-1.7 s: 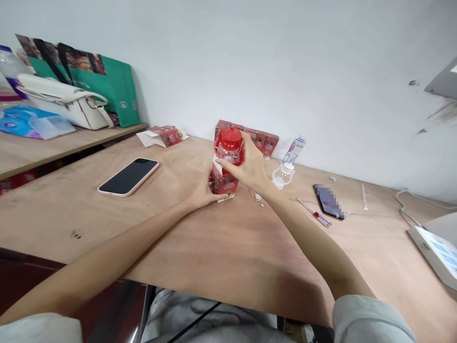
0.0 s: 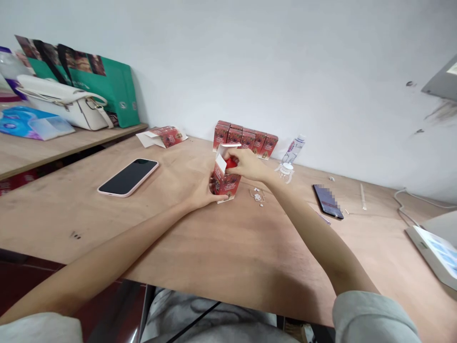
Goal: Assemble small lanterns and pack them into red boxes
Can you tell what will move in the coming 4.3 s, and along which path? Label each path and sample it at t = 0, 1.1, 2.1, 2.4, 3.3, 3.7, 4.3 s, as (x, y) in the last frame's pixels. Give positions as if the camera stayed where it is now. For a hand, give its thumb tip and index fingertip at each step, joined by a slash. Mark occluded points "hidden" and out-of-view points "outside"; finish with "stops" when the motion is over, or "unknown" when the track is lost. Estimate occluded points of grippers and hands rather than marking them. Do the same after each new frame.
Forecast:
red printed lantern box: (225, 182) (231, 190) (231, 189) (231, 189) (231, 186) (251, 162) (255, 152)
left hand: (230, 197)/(222, 173) (230, 205)/(226, 169) (231, 203)/(219, 162) (231, 205)/(221, 164) (230, 201)/(226, 167) (227, 201)/(230, 190) (227, 202)/(230, 192)
right hand: (230, 170)/(227, 164) (239, 171)/(235, 156) (239, 172)/(227, 165) (240, 174)/(228, 167) (228, 192)/(228, 171) (256, 162)/(254, 149) (264, 144)/(262, 141)

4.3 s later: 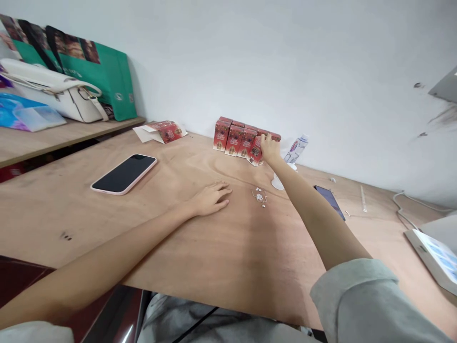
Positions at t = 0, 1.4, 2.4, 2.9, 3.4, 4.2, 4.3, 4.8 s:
white lantern: (282, 179) (282, 179) (282, 179) (282, 179) (268, 178) (230, 174) (228, 176) (231, 191)
left hand: (227, 201)/(231, 192) (227, 203)/(231, 192) (227, 201)/(230, 192) (227, 201)/(231, 192) (227, 200)/(230, 191) (234, 190)/(234, 183) (233, 189)/(231, 182) (230, 196)/(224, 185)
right hand: (267, 142)/(264, 140) (257, 150)/(272, 137) (251, 145)/(263, 135) unknown

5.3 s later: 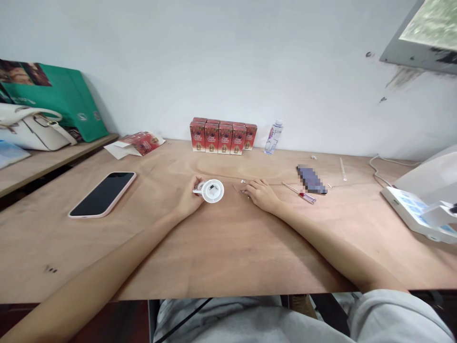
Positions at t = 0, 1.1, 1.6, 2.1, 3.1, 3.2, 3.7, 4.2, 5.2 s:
right hand: (248, 192)/(243, 191) (222, 191)/(222, 192) (224, 189)/(220, 192) (220, 195)/(217, 186) (243, 182)/(242, 185) (243, 180)/(243, 184) (219, 193)/(218, 194) (226, 189)/(226, 191) (233, 198)/(234, 199)

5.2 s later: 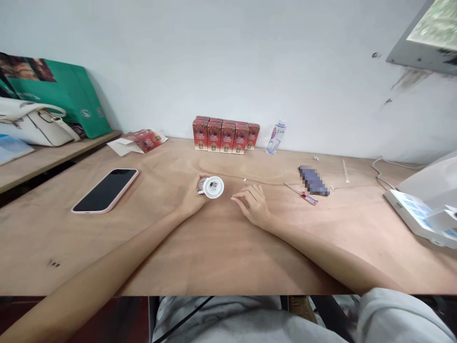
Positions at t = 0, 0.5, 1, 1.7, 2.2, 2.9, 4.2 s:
silver button battery: (232, 198) (221, 191) hidden hidden hidden hidden hidden
right hand: (235, 197)/(236, 199) (224, 191)/(224, 193) (222, 194)/(224, 185) (222, 197)/(221, 191) (236, 190)/(229, 185) (236, 196)/(223, 191) (229, 190)/(226, 190)

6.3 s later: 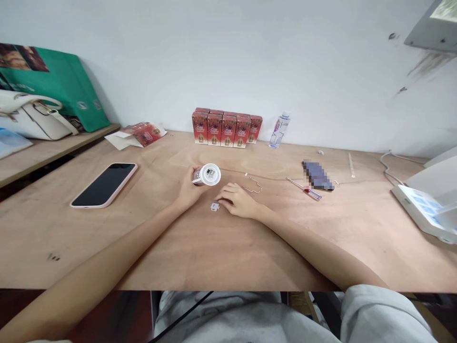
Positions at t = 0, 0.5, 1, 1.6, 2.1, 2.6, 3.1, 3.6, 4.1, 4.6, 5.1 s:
white lantern: (207, 175) (207, 175) (211, 180) (215, 184) stops
small white battery cover: (215, 207) (213, 205) (224, 192) stops
left hand: (214, 184)/(203, 171) (213, 184)/(204, 171) (216, 187)/(208, 172) (219, 190)/(214, 176) (218, 190)/(213, 175) (218, 190)/(213, 175) stops
right hand: (221, 201)/(215, 203) (217, 207)/(219, 210) (224, 192)/(227, 194) (222, 194)/(225, 195) (222, 192)/(228, 189) (224, 192)/(225, 189) (223, 191)/(226, 184) (224, 190)/(230, 198) (224, 190)/(230, 199) (223, 190)/(225, 189) (222, 192)/(224, 179)

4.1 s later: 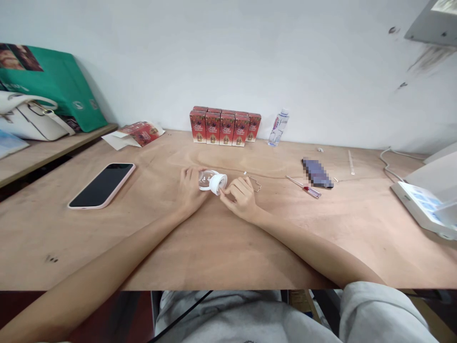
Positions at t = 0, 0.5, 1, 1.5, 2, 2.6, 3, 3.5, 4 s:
right hand: (223, 189)/(229, 198) (222, 189)/(224, 188) (220, 192)/(223, 178) (223, 187)/(224, 182) (226, 187)/(224, 188) (224, 186)/(226, 185) (227, 187)/(223, 188) (227, 183)/(225, 185) (226, 185)/(225, 189)

